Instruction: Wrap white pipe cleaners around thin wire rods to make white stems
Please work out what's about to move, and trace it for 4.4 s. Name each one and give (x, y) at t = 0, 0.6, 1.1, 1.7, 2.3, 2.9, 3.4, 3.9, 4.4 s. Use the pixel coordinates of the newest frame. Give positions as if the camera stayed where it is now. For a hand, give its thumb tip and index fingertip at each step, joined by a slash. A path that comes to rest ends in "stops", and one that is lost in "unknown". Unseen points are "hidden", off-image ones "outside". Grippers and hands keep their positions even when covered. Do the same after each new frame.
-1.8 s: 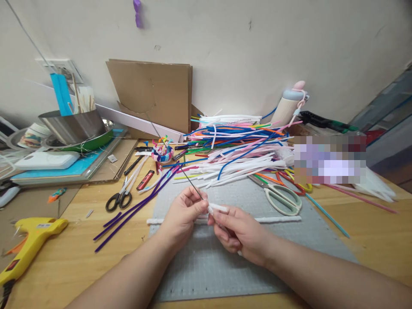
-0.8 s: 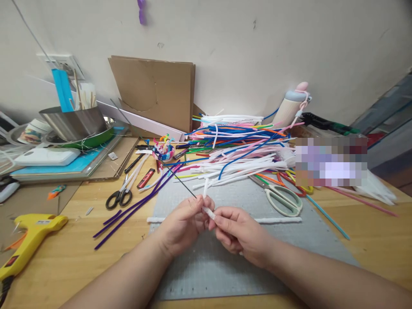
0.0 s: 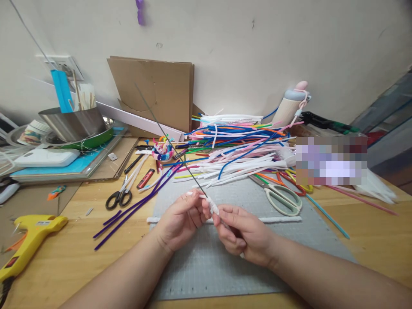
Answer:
thin wire rod partly wrapped in white pipe cleaner: (203, 191) (210, 190) (200, 195) (195, 197) (200, 193) (208, 189) (199, 199) (192, 199) (191, 202)
left hand: (200, 193)/(203, 197) (207, 198)/(207, 196) (209, 199)/(209, 202) (198, 198)/(201, 202) (202, 192)/(205, 200) (203, 196)/(206, 195) (205, 204)/(199, 208) (203, 202)/(203, 208) (204, 206)/(208, 208)
right hand: (218, 213)/(218, 225) (222, 209)/(218, 218) (214, 216)/(214, 229) (212, 214)/(212, 229) (215, 212)/(215, 224) (222, 210)/(218, 218) (215, 221)/(215, 233) (211, 218)/(211, 231) (210, 221)/(211, 234)

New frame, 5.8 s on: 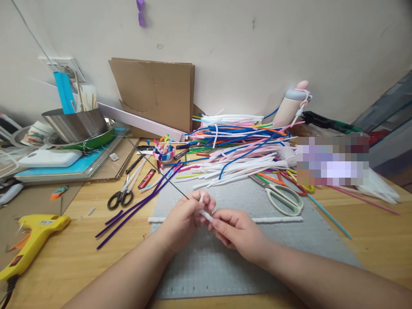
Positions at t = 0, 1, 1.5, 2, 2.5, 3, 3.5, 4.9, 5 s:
thin wire rod partly wrapped in white pipe cleaner: (192, 202) (204, 189) (201, 195) (202, 193) (201, 193) (198, 193) (205, 199) (212, 224) (213, 225)
left hand: (208, 206)/(209, 206) (204, 194)/(202, 192) (205, 192)/(199, 190) (205, 191)/(202, 197) (208, 196)/(201, 201) (209, 194)/(202, 197) (218, 204)/(214, 208) (212, 221)/(208, 229) (215, 228)/(209, 236)
right hand: (210, 220)/(211, 233) (219, 210)/(217, 217) (216, 215)/(216, 224) (214, 209)/(215, 223) (215, 208)/(215, 223) (221, 206)/(213, 205) (223, 206)/(214, 208) (221, 219)/(218, 223) (219, 222)/(217, 224)

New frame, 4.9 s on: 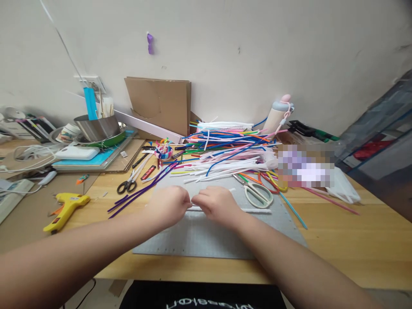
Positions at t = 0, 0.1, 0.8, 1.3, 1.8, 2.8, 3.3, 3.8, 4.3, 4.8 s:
thin wire rod partly wrapped in white pipe cleaner: (191, 205) (191, 206) (189, 202) (189, 205) (189, 206) (182, 200) (185, 199) (183, 197) (181, 200) (184, 204)
left hand: (189, 203)/(187, 209) (191, 208)/(187, 214) (193, 204)/(189, 209) (194, 204)/(188, 211) (192, 204)/(195, 208) (187, 199)/(187, 198) (188, 202)/(188, 201) (187, 199)/(187, 199) (186, 198)/(187, 199) (190, 201)/(187, 208)
right hand: (197, 202)/(195, 206) (196, 204)/(194, 207) (202, 194)/(194, 195) (196, 187)/(198, 192) (197, 187)/(198, 192) unknown

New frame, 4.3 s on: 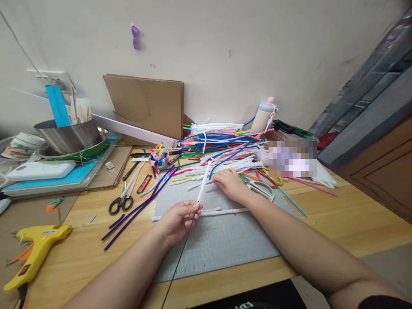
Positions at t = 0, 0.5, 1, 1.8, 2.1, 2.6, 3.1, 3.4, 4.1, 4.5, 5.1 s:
thin wire rod partly wrapped in white pipe cleaner: (196, 210) (201, 215) (205, 220) (205, 221) (201, 218) (205, 220) (206, 221) (205, 220) (206, 219) (203, 218) (200, 215)
white pipe cleaner: (216, 180) (227, 181) (233, 199) (236, 184) (237, 189) (237, 194) (206, 185) (203, 186) (195, 187) (186, 187) (203, 270)
left hand: (201, 208)/(202, 208) (209, 211)/(204, 218) (214, 219)/(207, 223) (212, 216)/(207, 223) (208, 210)/(205, 218) (211, 217)/(209, 222) (211, 219)/(209, 226) (211, 218)/(208, 225) (211, 216)/(211, 221) (212, 213)/(208, 220) (207, 216)/(204, 218)
right hand: (215, 182)/(215, 185) (221, 185)/(216, 186) (217, 205)/(208, 211) (214, 207)/(207, 211) (213, 205)/(212, 209) (210, 204)/(209, 209) (210, 210)/(203, 208) (207, 212)/(209, 215) (207, 208)/(204, 212) (209, 214)/(207, 204) (202, 242)/(188, 229)

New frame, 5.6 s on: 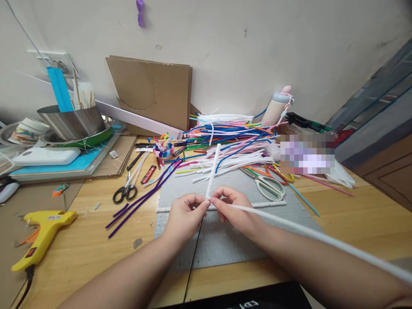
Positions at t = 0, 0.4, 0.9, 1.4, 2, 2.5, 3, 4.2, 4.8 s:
thin wire rod partly wrapped in white pipe cleaner: (206, 206) (207, 209) (210, 211) (209, 209) (238, 222) (261, 198) (234, 185) (218, 203) (220, 204)
white pipe cleaner: (303, 229) (256, 249) (306, 208) (232, 174) (239, 169) (225, 164) (200, 160) (211, 175) (204, 178)
left hand: (213, 201)/(208, 208) (213, 206)/(211, 212) (215, 207)/(213, 214) (215, 205)/(212, 213) (242, 222)/(238, 237) (257, 201)/(256, 216) (233, 187)/(229, 196) (216, 199)/(216, 203) (217, 200)/(217, 205)
right hand: (211, 198)/(213, 201) (213, 209)/(208, 212) (216, 198)/(217, 203) (217, 194)/(223, 214) (241, 214)/(242, 216) (262, 205)/(259, 203) (240, 186)/(235, 191) (221, 204)/(218, 209) (223, 205)/(220, 207)

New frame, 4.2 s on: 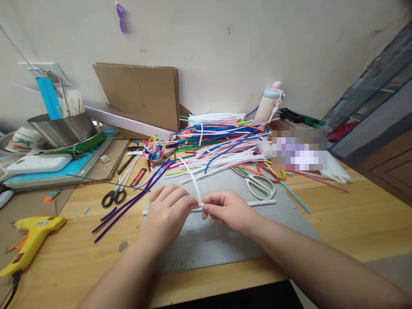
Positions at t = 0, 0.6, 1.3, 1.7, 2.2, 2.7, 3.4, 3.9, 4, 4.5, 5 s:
thin wire rod partly wrapped in white pipe cleaner: (198, 205) (200, 206) (197, 204) (196, 197) (198, 194) (198, 194) (193, 196) (199, 196) (201, 198) (203, 199) (207, 202)
white pipe cleaner: (192, 177) (184, 180) (146, 145) (169, 248) (148, 210) (111, 233) (105, 224) (112, 236) (116, 235) (133, 215) (159, 200)
left hand: (195, 201)/(195, 205) (197, 202)/(197, 207) (196, 199)/(197, 201) (200, 205)/(203, 207) (202, 203)/(198, 206) (205, 204)/(200, 204) (201, 202)/(195, 206) (205, 204)/(199, 206) (208, 205)/(201, 209) (209, 206)/(205, 211) (209, 209)/(204, 216)
right hand: (201, 206)/(198, 211) (202, 207)/(201, 209) (207, 207)/(197, 210) (203, 203)/(202, 203) (205, 200)/(206, 202) (204, 201)/(204, 203) (201, 205)/(204, 209) (204, 201)/(206, 210) (204, 200)/(210, 213) (204, 197)/(205, 203) (206, 202)/(210, 208)

